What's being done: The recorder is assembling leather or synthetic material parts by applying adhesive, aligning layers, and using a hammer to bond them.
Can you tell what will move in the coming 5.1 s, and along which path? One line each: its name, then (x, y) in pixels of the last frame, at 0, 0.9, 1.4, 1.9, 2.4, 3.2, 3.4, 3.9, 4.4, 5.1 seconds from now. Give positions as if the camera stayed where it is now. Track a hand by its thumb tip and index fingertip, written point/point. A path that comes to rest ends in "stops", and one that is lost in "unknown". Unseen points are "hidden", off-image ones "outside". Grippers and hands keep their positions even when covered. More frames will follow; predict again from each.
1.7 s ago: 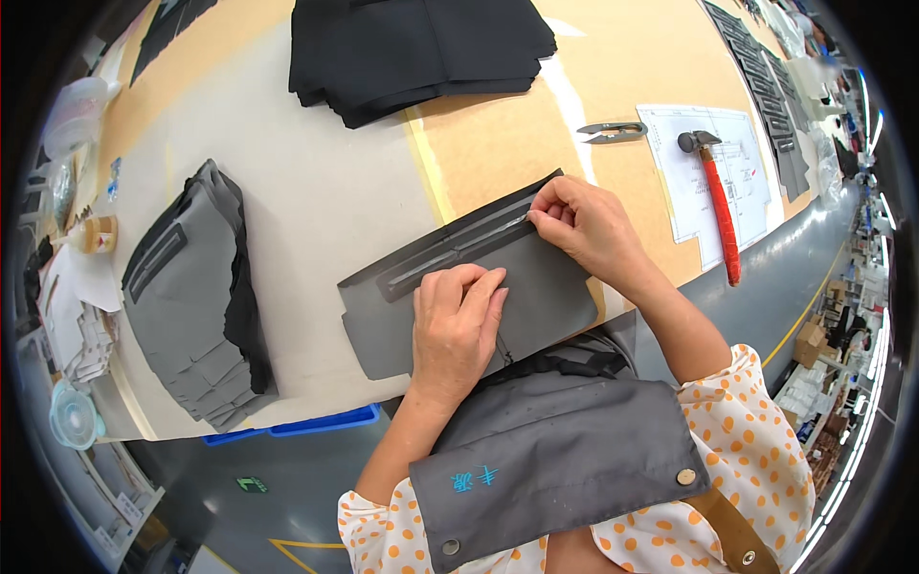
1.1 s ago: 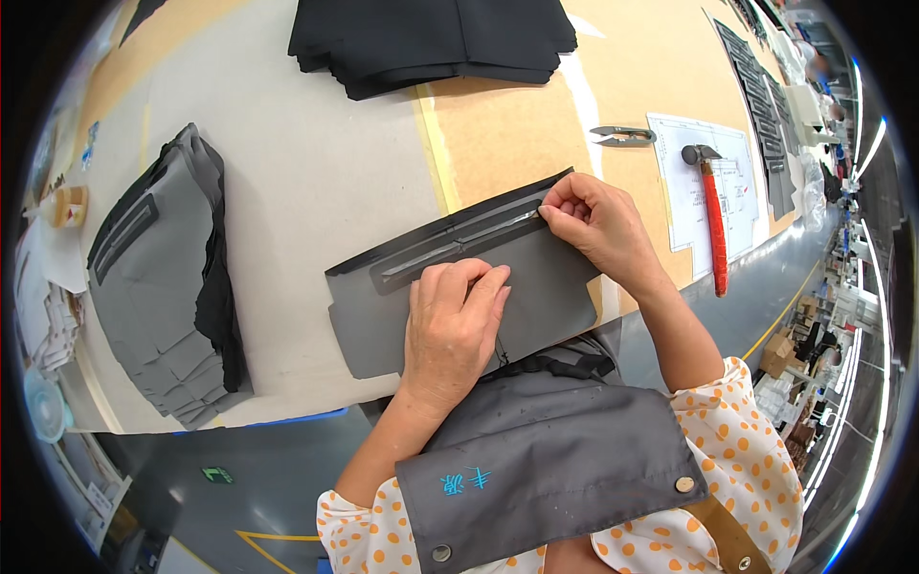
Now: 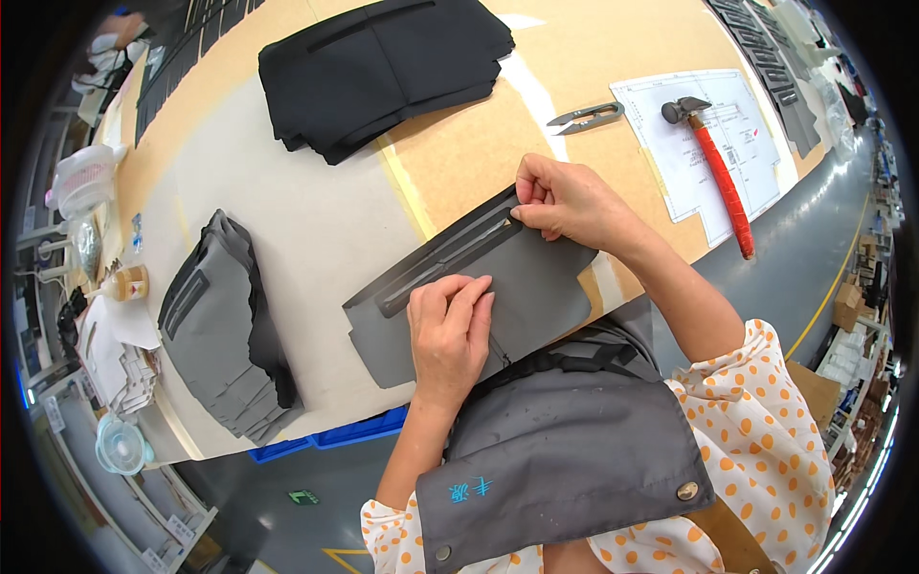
left hand: (487, 297)/(485, 280) (380, 305)/(373, 310) (376, 306)/(373, 311) (377, 306)/(372, 314) (379, 306)/(362, 307) (383, 286)/(368, 290) (384, 282)/(369, 284) (390, 281)/(377, 281) (395, 286)/(385, 283) (399, 322)/(392, 305)
right hand: (518, 214)/(530, 203) (496, 279)/(503, 273) (498, 277)/(504, 272) (496, 276)/(503, 270) (499, 274)/(504, 270) (455, 261)/(455, 249) (421, 264)/(419, 252) (426, 263)/(429, 253) (447, 286)/(447, 268) (433, 291)/(424, 284)

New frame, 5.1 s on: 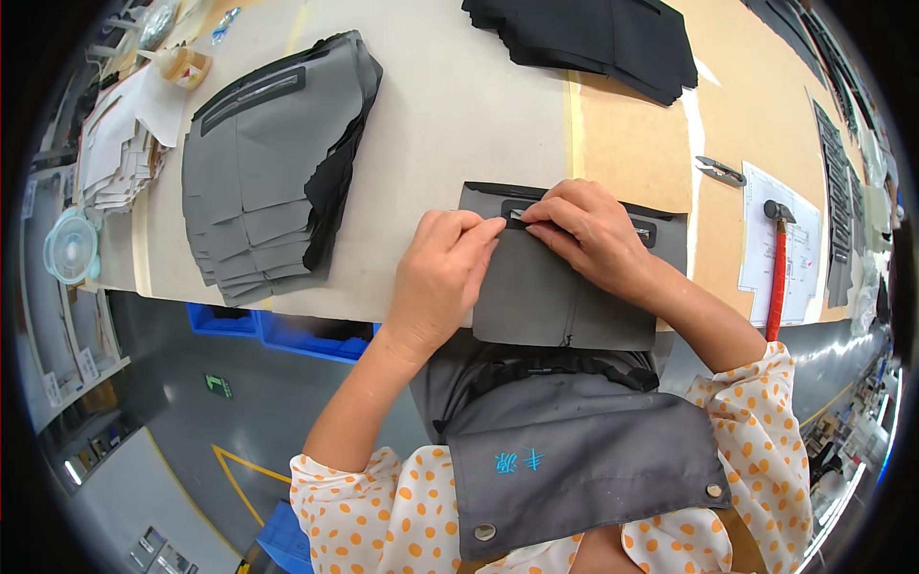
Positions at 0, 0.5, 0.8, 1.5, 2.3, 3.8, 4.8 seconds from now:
grey panel with zipper slot: (577, 267) (577, 268) (575, 271) (575, 274) (547, 279) stops
left hand: (486, 241)/(494, 220) (479, 256)/(504, 228) (478, 256)/(507, 222) (456, 268)/(504, 229) (456, 259)/(491, 221) (491, 276)/(520, 235) (508, 282)/(537, 240)
right hand: (537, 230)/(533, 219) (554, 241)/(527, 224) (559, 248)/(528, 225) (555, 255)/(527, 227) (528, 250)/(511, 225) (565, 251)/(553, 234) (579, 259)/(571, 245)

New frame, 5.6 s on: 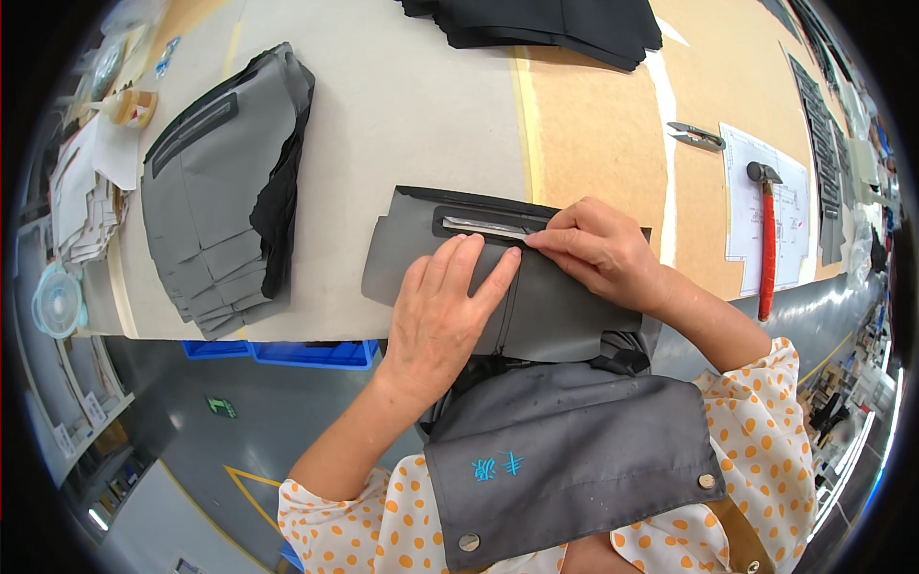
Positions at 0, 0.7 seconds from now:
right hand: (551, 252)/(536, 237) (563, 270)/(539, 244)

